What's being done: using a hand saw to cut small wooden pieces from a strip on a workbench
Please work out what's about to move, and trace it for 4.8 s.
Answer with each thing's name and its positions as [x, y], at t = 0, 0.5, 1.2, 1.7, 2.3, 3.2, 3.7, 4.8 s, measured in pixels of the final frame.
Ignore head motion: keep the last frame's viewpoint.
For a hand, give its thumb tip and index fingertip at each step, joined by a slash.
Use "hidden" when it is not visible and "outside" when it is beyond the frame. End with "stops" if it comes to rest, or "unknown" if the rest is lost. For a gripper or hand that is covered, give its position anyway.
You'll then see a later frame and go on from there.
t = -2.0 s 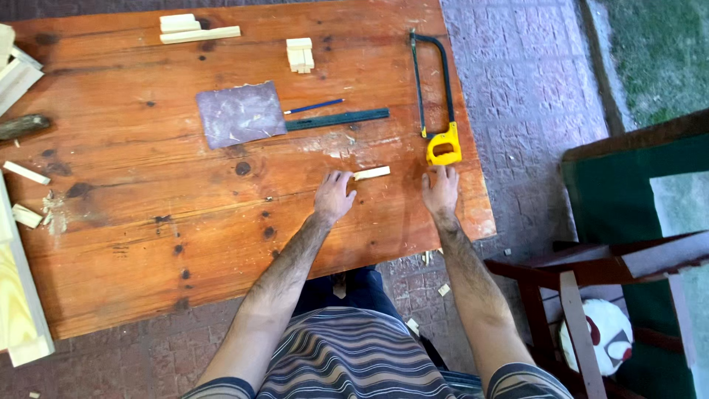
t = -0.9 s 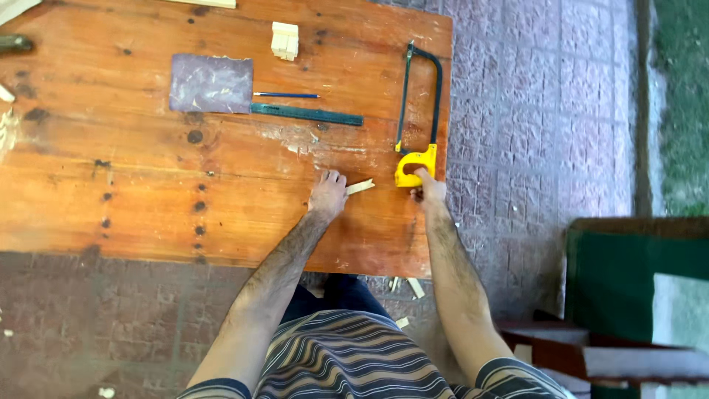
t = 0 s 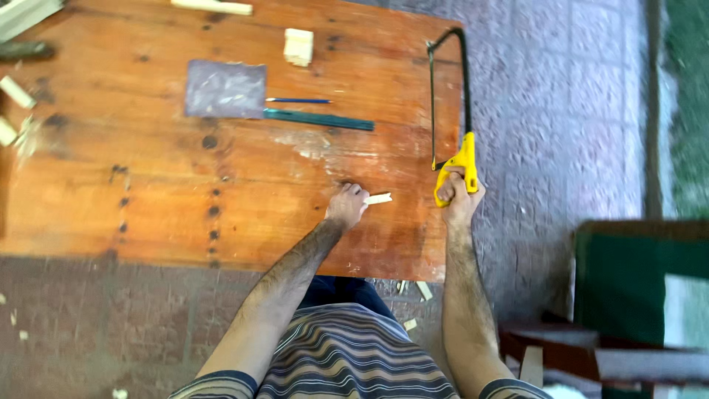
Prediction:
hacksaw with yellow handle: [452, 122] [499, 154] [533, 190] [526, 198] [522, 199] [498, 206] [454, 221] [448, 228]
small pale wooden strip: [374, 199] [413, 193] [449, 203] [454, 205] [455, 204] [444, 212] [422, 224] [420, 229]
left hand: [367, 206]/[365, 199] [404, 198]/[407, 190] [443, 208]/[446, 200] [450, 208]/[451, 201] [451, 209]/[453, 201] [443, 215]/[441, 209] [422, 228]/[421, 219] [417, 232]/[422, 224]
right hand: [451, 173]/[445, 169] [497, 219]/[481, 240] [516, 242]/[506, 264] [507, 246]/[500, 261] [501, 255]/[490, 276] [475, 278]/[462, 292] [434, 288]/[420, 301] [422, 291]/[406, 298]

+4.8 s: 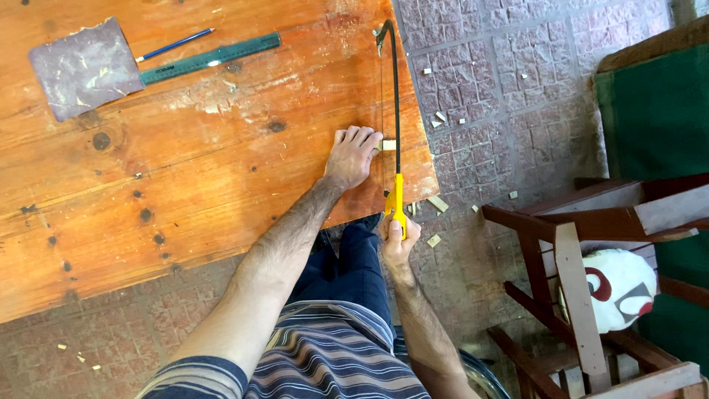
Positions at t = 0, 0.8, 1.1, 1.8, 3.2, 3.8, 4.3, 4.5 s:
hacksaw with yellow handle: [392, 133] [391, 141] [391, 127] [388, 122] [386, 131] [391, 115] [390, 129] [390, 140]
right hand: [397, 218]/[385, 232] [394, 226]/[385, 242] [395, 213]/[387, 227] [393, 204]/[381, 223] [392, 214]/[383, 231] [399, 198]/[384, 219] [396, 213]/[382, 234] [397, 222]/[385, 241]

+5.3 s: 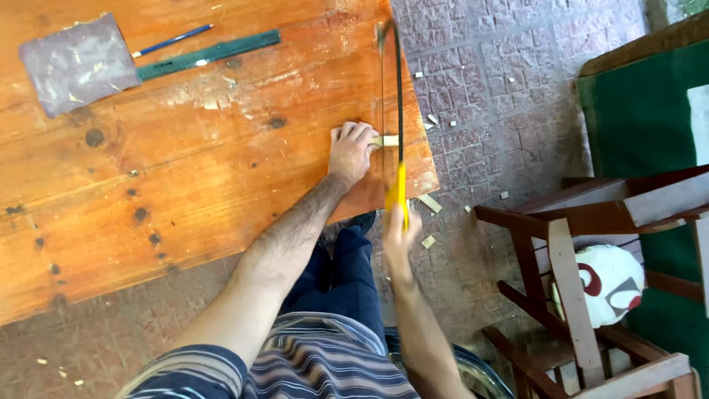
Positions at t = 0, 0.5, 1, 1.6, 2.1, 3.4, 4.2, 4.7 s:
hacksaw with yellow handle: [393, 124] [395, 143] [395, 137] [393, 168] [396, 114] [396, 125] [396, 92] [395, 156]
right hand: [402, 207]/[396, 221] [395, 230]/[384, 240] [402, 216]/[390, 232] [395, 245]/[384, 270] [399, 194]/[389, 214] [399, 206]/[390, 222] [408, 176]/[395, 194] [398, 232]/[388, 256]

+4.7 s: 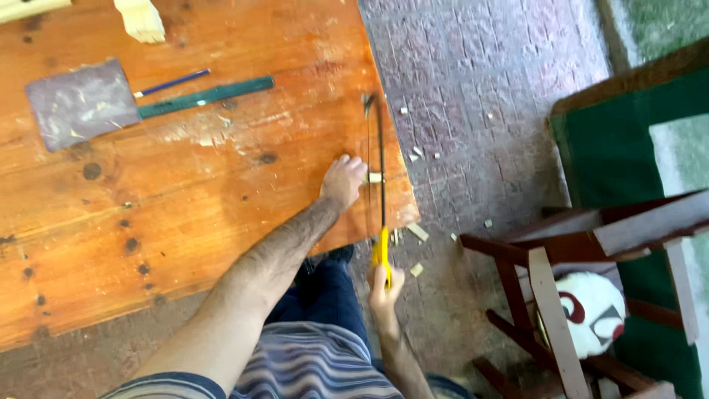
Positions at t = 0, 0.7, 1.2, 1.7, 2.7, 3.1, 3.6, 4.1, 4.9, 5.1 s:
hacksaw with yellow handle: [378, 193] [435, 149] [441, 146] [413, 138] [415, 159] [423, 136] [416, 109] [418, 120] [419, 117] [414, 106]
small pale wooden strip: [371, 177] [378, 169] [390, 156] [392, 155] [396, 153] stops
left hand: [359, 183]/[361, 176] [376, 171]/[374, 166] [389, 162]/[390, 150] [389, 158]/[388, 151] [388, 161]/[387, 151] [394, 153]/[392, 146] [389, 154]/[386, 153] [386, 158]/[386, 151] [383, 160]/[385, 152] [390, 154]/[389, 147]
right hand: [381, 264]/[372, 287] [435, 228]/[417, 249] [441, 219]/[426, 240] [420, 208]/[409, 228] [418, 228]/[403, 247] [426, 202]/[438, 188] [416, 147]/[426, 138] [430, 154]/[442, 148] [423, 148]/[436, 145] [421, 132]/[431, 130]

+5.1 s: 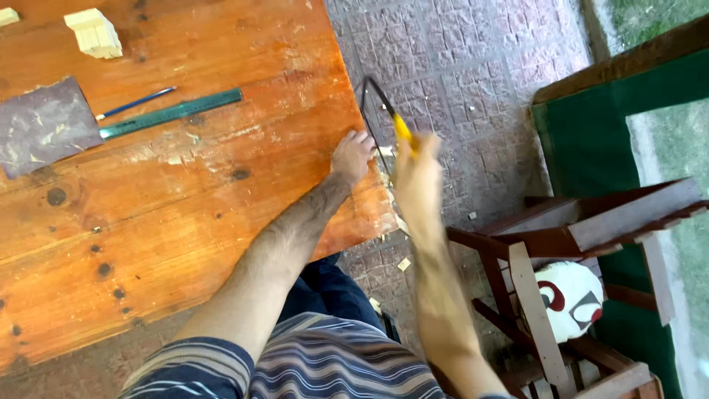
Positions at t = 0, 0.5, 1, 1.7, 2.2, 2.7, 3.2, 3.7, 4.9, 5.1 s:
hacksaw with yellow handle: [388, 120] [391, 131] [390, 112] [434, 123] [421, 142] [424, 155] [422, 158] [423, 158] [421, 158] [411, 156]
small pale wooden strip: [380, 151] [380, 152] [382, 150] [377, 152] [375, 159] [372, 158] [375, 165] stops
left hand: [372, 156]/[369, 149] [367, 160]/[369, 152] [369, 158]/[369, 149] [373, 159]/[372, 150] [378, 166]/[376, 152] [372, 163]/[372, 155] [373, 171]/[370, 164] [369, 167]/[372, 157] stops
right hand: [396, 146]/[406, 143] [409, 161]/[412, 159] [392, 128]/[404, 126] [452, 180]/[456, 172] [439, 201]/[442, 195] [441, 206]/[445, 200] [436, 210]/[441, 202] [435, 210]/[441, 203] [429, 227]/[416, 231] [422, 226]/[407, 233]

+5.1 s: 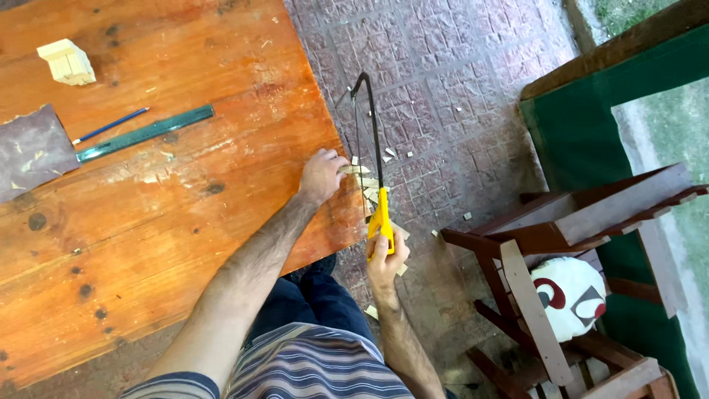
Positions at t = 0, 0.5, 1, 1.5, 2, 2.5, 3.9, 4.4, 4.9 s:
hacksaw with yellow handle: [372, 164] [363, 167] [362, 170] [361, 174] [358, 167] [357, 148] [359, 135] [358, 134] [362, 158]
right hand: [386, 234]/[374, 241] [372, 238]/[364, 247] [374, 243]/[363, 253] [371, 249]/[377, 239] [365, 242]/[372, 230] [360, 221]/[348, 223] [363, 205]/[359, 209] [365, 197]/[353, 214] [373, 225]/[360, 245]

